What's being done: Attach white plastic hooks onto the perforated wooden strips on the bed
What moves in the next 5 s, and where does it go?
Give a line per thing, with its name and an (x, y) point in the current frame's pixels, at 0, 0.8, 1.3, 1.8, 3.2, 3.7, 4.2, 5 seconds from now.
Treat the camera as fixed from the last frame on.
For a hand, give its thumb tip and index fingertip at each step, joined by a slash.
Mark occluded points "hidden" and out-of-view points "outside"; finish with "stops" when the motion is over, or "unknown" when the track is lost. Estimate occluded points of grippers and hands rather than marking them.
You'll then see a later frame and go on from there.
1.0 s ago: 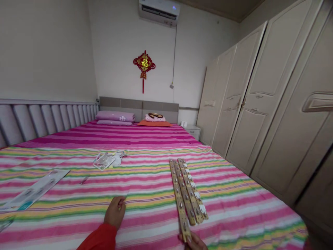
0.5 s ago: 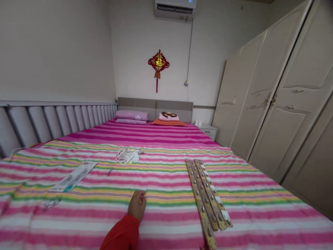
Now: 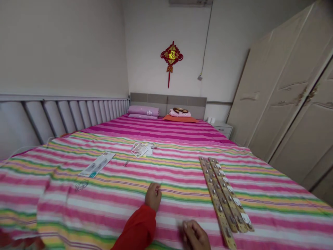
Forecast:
perforated wooden strip: (214, 197) (214, 197) (214, 197) (214, 197) (214, 197) (215, 196) (196, 188) (135, 168)
left hand: (158, 191)/(161, 188) (159, 190)/(161, 188) (159, 198)/(158, 196) outside/(159, 209) (164, 239)/(159, 216) unknown

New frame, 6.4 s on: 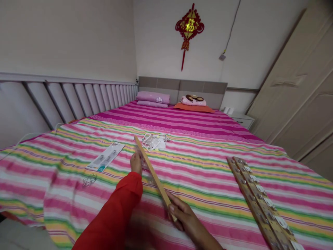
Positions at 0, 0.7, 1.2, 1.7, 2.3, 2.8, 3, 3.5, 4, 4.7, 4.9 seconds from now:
perforated wooden strip: (153, 175) (181, 189) (169, 196) (179, 194) (167, 189) (168, 183) (168, 184) (170, 188) (168, 190) stops
perforated wooden strip: (249, 200) (249, 200) (249, 200) (249, 200) (249, 200) (249, 200) (251, 198) (234, 194) (165, 164) (158, 163) (158, 163)
left hand: (138, 150)/(141, 155) (148, 160)/(148, 159) (150, 144)/(150, 146) (140, 150)/(139, 149) (172, 187)/(170, 176) (174, 187)/(168, 177) (174, 187)/(168, 177) (175, 187)/(169, 179) (177, 183)/(167, 171) (147, 153)/(150, 159) (156, 152)/(155, 154)
right hand: (170, 204)/(164, 190) (208, 233)/(193, 214) unknown

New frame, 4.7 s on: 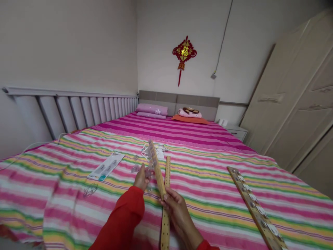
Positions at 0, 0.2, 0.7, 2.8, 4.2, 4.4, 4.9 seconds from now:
perforated wooden strip: (157, 172) (157, 172) (160, 181) hidden (167, 192) stops
left hand: (147, 162)/(150, 168) (156, 161)/(154, 163) unknown
right hand: (165, 195)/(165, 187) (165, 200)/(165, 191) (173, 213)/(171, 203) unknown

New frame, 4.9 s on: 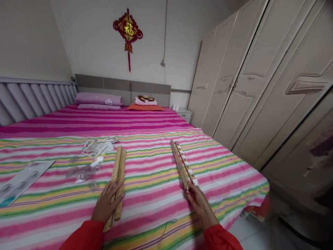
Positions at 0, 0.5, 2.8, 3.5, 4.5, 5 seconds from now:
perforated wooden strip: (179, 165) (160, 163) (130, 185) (158, 174) stops
clear adhesive hook: hidden (180, 183) (180, 183) (180, 183) (101, 169) hidden
left hand: (121, 193)/(123, 182) (122, 188)/(122, 181) (90, 162)/(85, 159) (98, 190)/(98, 188) (97, 195)/(98, 193) (94, 195)/(94, 194)
right hand: (188, 182)/(187, 183) (171, 187)/(170, 182) (152, 214)/(145, 206) (178, 183)/(182, 180) (104, 176)/(102, 167) (172, 159)/(173, 160)

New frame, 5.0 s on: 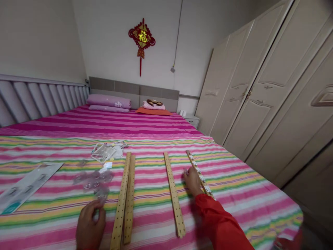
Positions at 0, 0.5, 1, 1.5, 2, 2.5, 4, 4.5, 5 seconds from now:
perforated wooden strip: (200, 176) (200, 176) (200, 176) (203, 178) (204, 185) (152, 184) (116, 187) (114, 187) (111, 203)
clear adhesive hook: (185, 172) (144, 165) hidden hidden hidden hidden hidden hidden hidden
left hand: (103, 207)/(102, 206) (103, 207)/(104, 206) (104, 206)/(104, 205) (96, 209)/(94, 208) (144, 216)/(141, 211) (154, 192)/(154, 186) (112, 195)/(117, 201) (92, 186)/(97, 187) (109, 179)/(108, 178)
right hand: (187, 170)/(188, 172) (146, 165)/(146, 168) (194, 202)/(192, 200) (213, 202)/(215, 204) (219, 207)/(218, 206) (168, 213)/(171, 200) (113, 209)/(111, 211) (112, 215)/(114, 204) (109, 244)/(111, 230)

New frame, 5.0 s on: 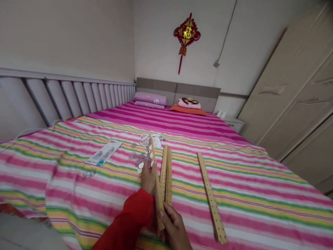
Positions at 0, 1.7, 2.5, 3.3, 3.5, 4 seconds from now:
perforated wooden strip: (209, 192) (209, 192) (196, 187) (175, 175) (175, 177) (175, 182)
perforated wooden strip: (157, 181) (224, 200) (239, 210) (202, 198) (197, 195) (193, 193)
right hand: (160, 210)/(156, 201) (235, 238)/(224, 225) (249, 249)/(236, 237) (205, 225)/(194, 213) (200, 219)/(189, 212) (197, 218)/(190, 204)

